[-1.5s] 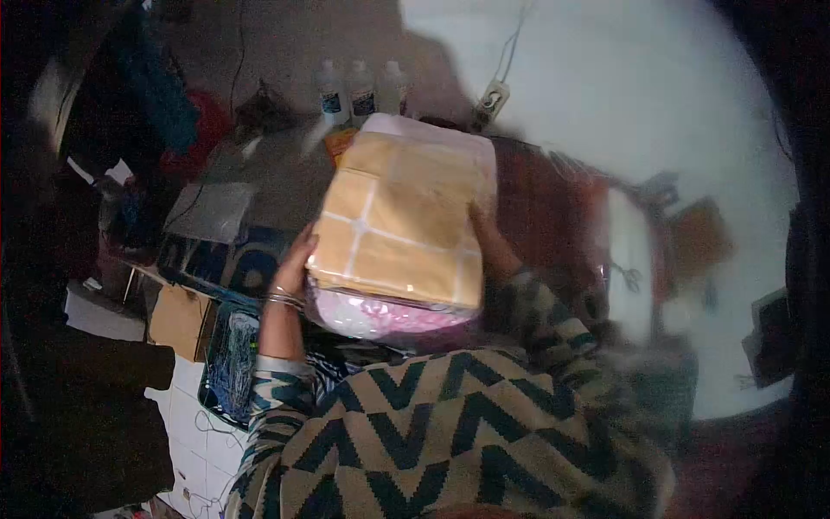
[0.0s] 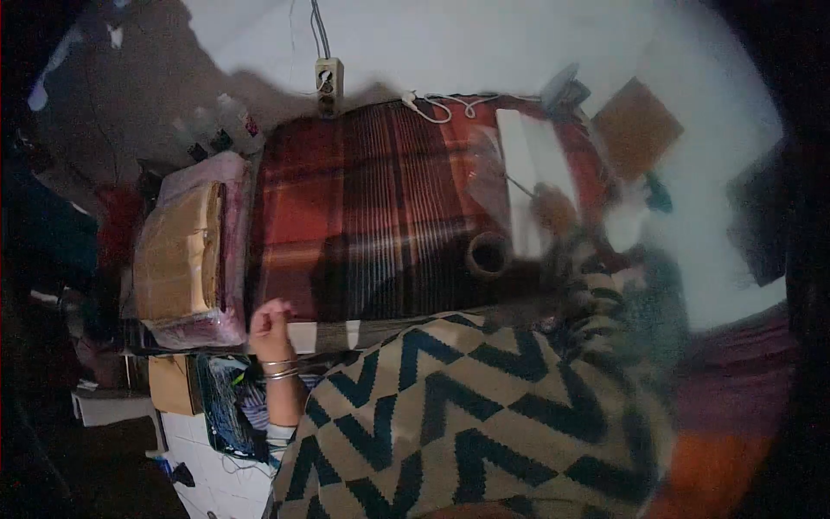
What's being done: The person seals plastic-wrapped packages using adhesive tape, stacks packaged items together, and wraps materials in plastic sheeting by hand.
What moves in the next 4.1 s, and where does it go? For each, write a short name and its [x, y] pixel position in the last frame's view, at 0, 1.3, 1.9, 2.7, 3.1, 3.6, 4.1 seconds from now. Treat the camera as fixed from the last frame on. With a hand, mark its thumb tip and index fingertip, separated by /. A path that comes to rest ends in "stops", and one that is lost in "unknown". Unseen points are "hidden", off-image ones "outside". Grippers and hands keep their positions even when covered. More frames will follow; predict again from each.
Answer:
scissors: [532, 196] [431, 191] stops
long white bundle of plastic bags: [534, 179] [550, 184] [558, 177] [591, 179] [591, 179] [568, 198] [582, 198]
clear plastic sheet: [486, 175] [494, 166] [499, 148] [567, 142] [576, 193] [589, 204] [589, 204]
left hand: [277, 304]/[277, 301] [505, 186]/[493, 191] [445, 116]/[453, 119] [579, 119]/[582, 113] [615, 232]/[611, 223] [530, 218]/[517, 196] [560, 259]/[557, 235]
right hand: [533, 199]/[539, 186] [562, 189]/[574, 181] [513, 195]/[516, 170] [554, 187]/[551, 177] [571, 250]/[586, 231] [609, 258]/[613, 256] [603, 224]/[603, 225]

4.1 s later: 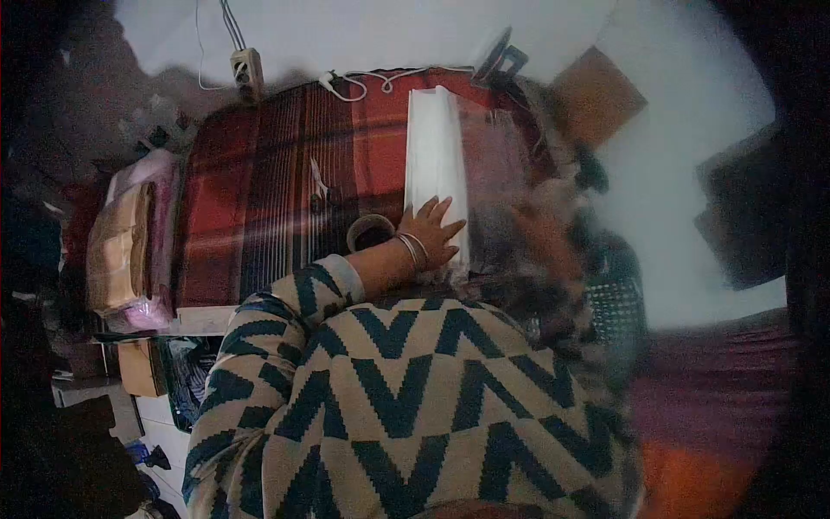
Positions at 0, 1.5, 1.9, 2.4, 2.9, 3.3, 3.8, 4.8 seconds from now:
long white bundle of plastic bags: [436, 182] [400, 88] [429, 115] [407, 127] [402, 135] [414, 159] [420, 148] [328, 174]
left hand: [457, 249]/[460, 221] [443, 116]/[456, 129] [456, 130]/[472, 138] [440, 158]/[428, 146] [410, 179]/[410, 183] [401, 216]/[399, 220] [383, 147]/[407, 173] [316, 207]/[298, 184]
right hand: [509, 210]/[516, 210] [472, 170]/[474, 172] [486, 195]/[494, 188] [476, 190]/[486, 180] [465, 191]/[479, 179] [456, 195]/[470, 179] [427, 186]/[442, 169] [440, 216]/[443, 198]

